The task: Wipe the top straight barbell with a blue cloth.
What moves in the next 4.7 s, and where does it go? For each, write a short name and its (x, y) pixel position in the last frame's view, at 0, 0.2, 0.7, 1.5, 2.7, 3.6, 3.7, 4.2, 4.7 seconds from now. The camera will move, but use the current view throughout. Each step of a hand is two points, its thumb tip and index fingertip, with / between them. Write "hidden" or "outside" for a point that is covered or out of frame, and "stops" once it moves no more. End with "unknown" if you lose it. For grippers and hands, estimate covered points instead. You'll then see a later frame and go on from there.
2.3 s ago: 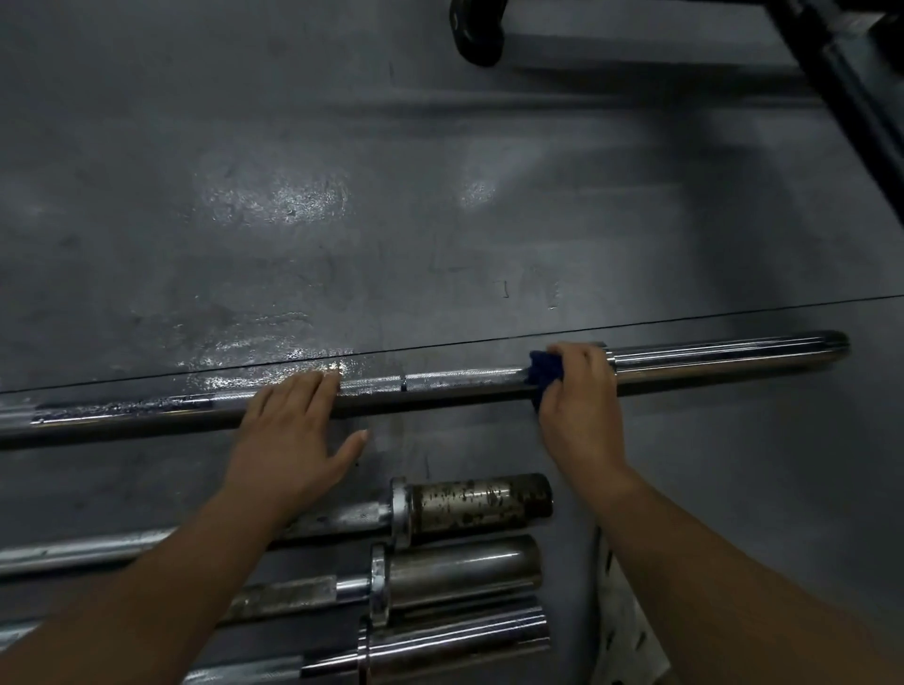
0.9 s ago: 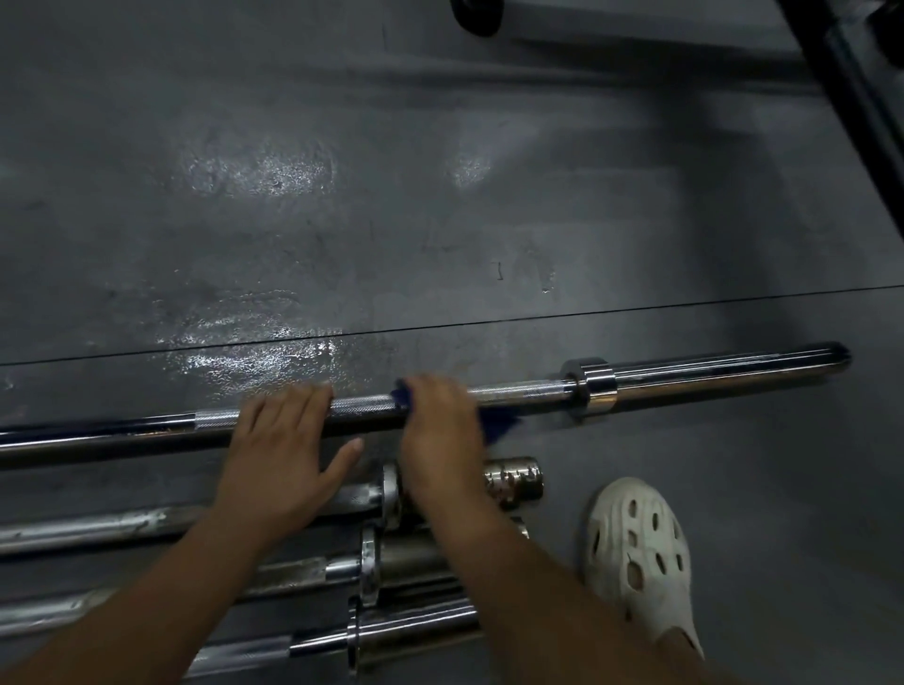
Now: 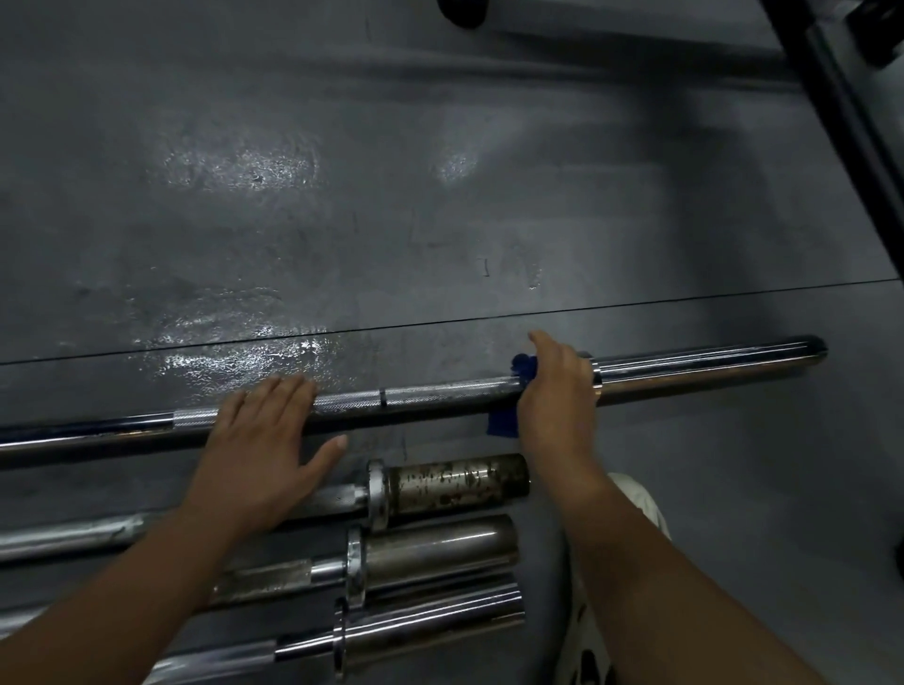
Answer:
blue cloth: (514, 394) (451, 405) (483, 383) (490, 348) (491, 286) (424, 242) (486, 243) (414, 271) (387, 309)
long straight chrome barbell: (403, 401) (402, 399) (397, 385) (395, 350) (388, 283) (378, 249) (381, 251) (378, 277) (376, 323)
left hand: (340, 433)/(309, 380) (343, 433)/(309, 386) (345, 407)/(310, 354) (338, 382)/(305, 325) (341, 292)/(301, 235) (336, 259)/(300, 212) (344, 287)/(310, 231) (340, 316)/(312, 268) (324, 352)/(299, 311)
right hand: (540, 387)/(534, 348) (427, 403)/(419, 377) (430, 393)/(416, 367) (438, 360)/(425, 323) (443, 290)/(429, 261) (448, 259)/(431, 221) (499, 261)/(495, 225) (417, 286)/(402, 257) (411, 317)/(388, 298)

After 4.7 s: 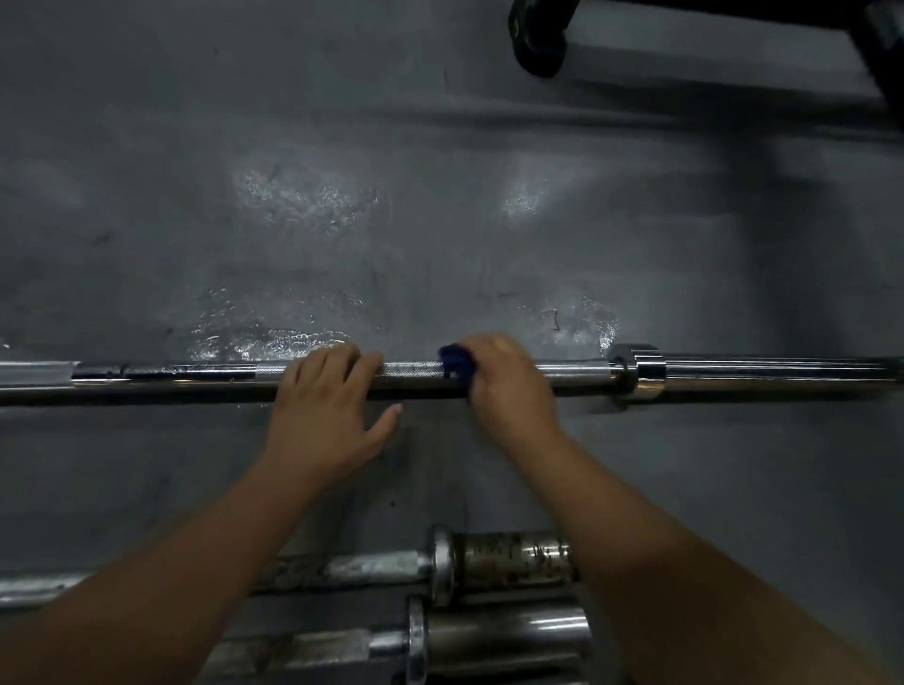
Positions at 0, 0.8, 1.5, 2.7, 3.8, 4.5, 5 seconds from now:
blue cloth: (458, 363) (463, 423) (550, 492) (509, 407) (398, 427) (401, 393) (334, 382)
long straight chrome barbell: (446, 379) (432, 423) (379, 465) (315, 455) (334, 435) (330, 417) (321, 398)
left hand: (395, 408)/(370, 361) (380, 473)/(357, 399) (306, 511)/(302, 397) (237, 510)/(233, 412) (236, 517)/(238, 420) (260, 453)/(257, 366) (244, 438)/(234, 352)
right hand: (482, 374)/(459, 351) (480, 438)/(467, 397) (595, 475)/(561, 433) (518, 387)/(483, 377) (419, 433)/(417, 415) (398, 415)/(399, 387) (340, 410)/(333, 376)

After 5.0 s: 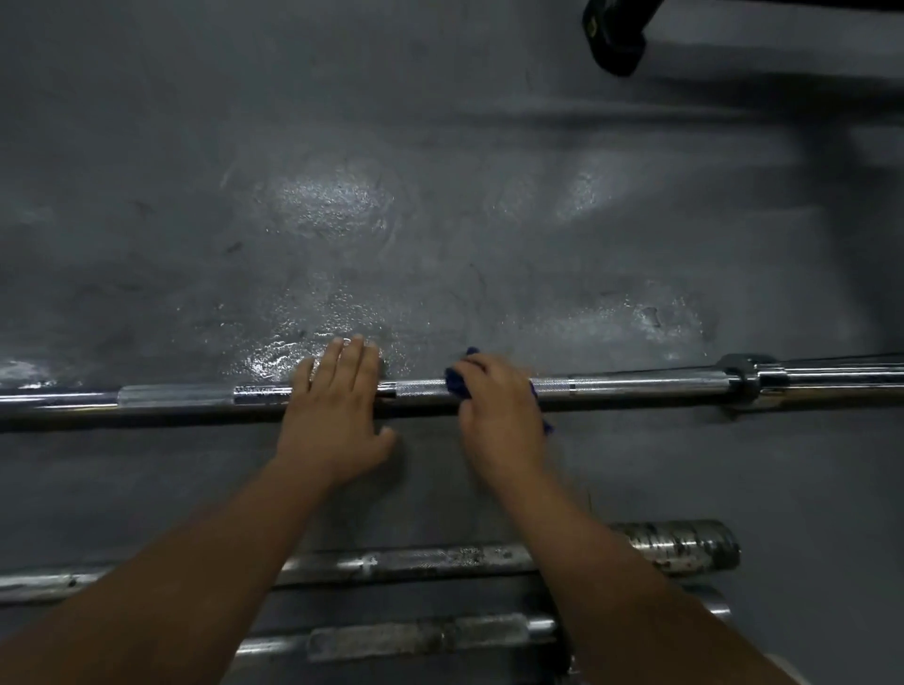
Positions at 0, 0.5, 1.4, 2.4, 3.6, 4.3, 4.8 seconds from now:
blue cloth: (466, 380) (469, 381) (485, 396) (457, 385) (595, 547) (544, 407) (510, 409)
long straight chrome barbell: (452, 395) (452, 398) (405, 400) (403, 402) (367, 496) (343, 413) (364, 401)
left hand: (386, 433)/(366, 353) (367, 455)/(364, 376) (272, 453)/(246, 381) (346, 452)/(323, 367) (314, 600)/(258, 467) (224, 526)/(279, 422) (250, 481)/(283, 395)
right hand: (475, 406)/(463, 374) (486, 412)/(473, 373) (498, 410)/(487, 369) (467, 416)/(453, 384) (642, 508)/(658, 489) (575, 398)/(573, 369) (544, 422)/(535, 371)

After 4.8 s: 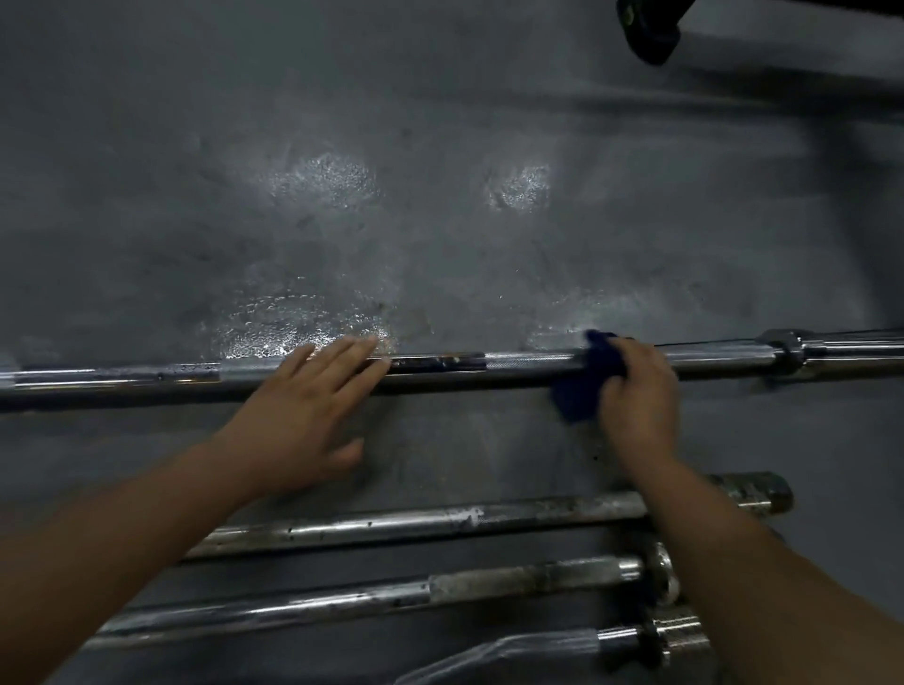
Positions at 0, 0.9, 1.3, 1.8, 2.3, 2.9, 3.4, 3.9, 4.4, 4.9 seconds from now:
blue cloth: (588, 377) (604, 352) (568, 377) (565, 390) (550, 390) (515, 412) (562, 434) (547, 425) (525, 424) (428, 357)
long straight chrome barbell: (452, 370) (489, 367) (488, 369) (491, 410) (498, 409) (488, 412) (443, 437) (449, 435) (436, 432) (398, 370)
left hand: (360, 445)/(378, 365) (374, 457)/(378, 371) (357, 445)/(355, 362) (360, 485)/(360, 396) (347, 483)/(341, 398) (349, 491)/(343, 401) (375, 508)/(354, 423) (384, 510)/(358, 424) (370, 501)/(340, 414) (344, 432)/(306, 356)
right hand: (625, 387)/(610, 341) (616, 379)/(609, 340) (606, 372)/(588, 339) (572, 408)/(551, 379) (538, 380)/(547, 387) (532, 424)/(513, 401) (576, 413)/(563, 403) (561, 430)/(544, 417) (533, 431)/(528, 402) (398, 347)/(395, 326)

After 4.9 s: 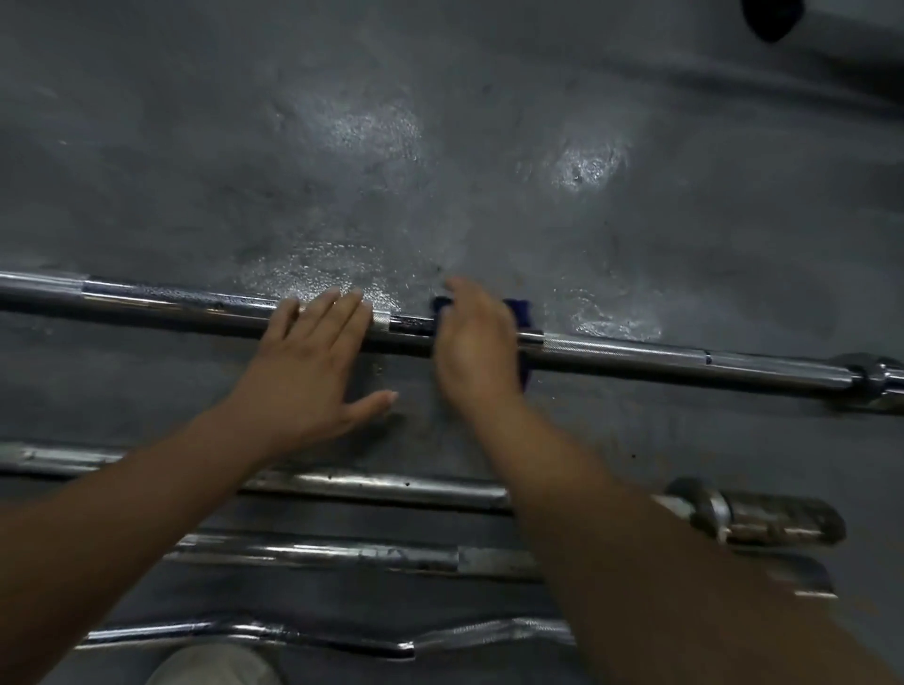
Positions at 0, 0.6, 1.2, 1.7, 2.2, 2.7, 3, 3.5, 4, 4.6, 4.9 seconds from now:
blue cloth: (483, 328) (422, 355) (498, 370) (397, 371) (475, 413) (494, 427) (387, 400) (425, 413) (408, 407) (489, 390) (429, 379)
long straight chrome barbell: (452, 338) (445, 347) (445, 360) (444, 402) (436, 410) (420, 420) (408, 417) (419, 423) (410, 408) (429, 374) (431, 357)
left hand: (392, 391)/(360, 309) (373, 409)/(355, 323) (377, 419)/(361, 339) (361, 453)/(346, 373) (355, 469)/(346, 385) (359, 494)/(345, 404) (355, 485)/(340, 403) (360, 503)/(343, 396) (368, 473)/(345, 372) (374, 440)/(348, 338) (377, 407)/(352, 314)
right hand: (455, 313)/(453, 291) (444, 354)/(433, 319) (533, 374)/(524, 346) (413, 414)/(403, 377) (503, 405)/(505, 394) (531, 424)/(522, 410) (377, 426)/(365, 416) (417, 431)/(428, 404) (427, 417)/(412, 382) (519, 399)/(520, 364) (468, 395)/(456, 335)

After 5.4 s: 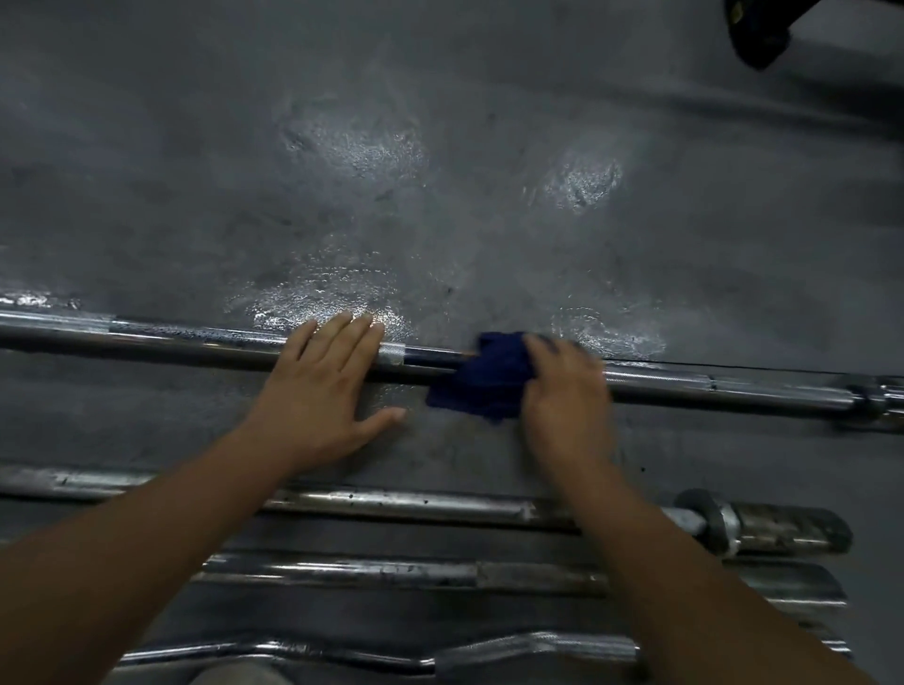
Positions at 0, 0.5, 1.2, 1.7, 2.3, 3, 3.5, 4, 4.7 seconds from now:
blue cloth: (492, 377) (490, 383) (441, 386) (433, 406) (529, 445) (546, 530) outside (463, 482) outside
long straight chrome barbell: (452, 367) (445, 369) (451, 411) (443, 427) (446, 438) (339, 430) stops
left hand: (403, 407)/(373, 328) (393, 415)/(370, 338) (383, 464)/(366, 384) (384, 480)/(369, 405) (384, 506)/(362, 415) outside/(175, 396) outside (22, 582)/outside outside
right hand: (542, 391)/(535, 346) (530, 389)/(536, 356) (425, 421)/(418, 397) (423, 444)/(412, 407) (575, 436)/(549, 412) (642, 506)/(577, 452) outside/(804, 500) (531, 456)/(492, 402) (525, 639)/(460, 555)

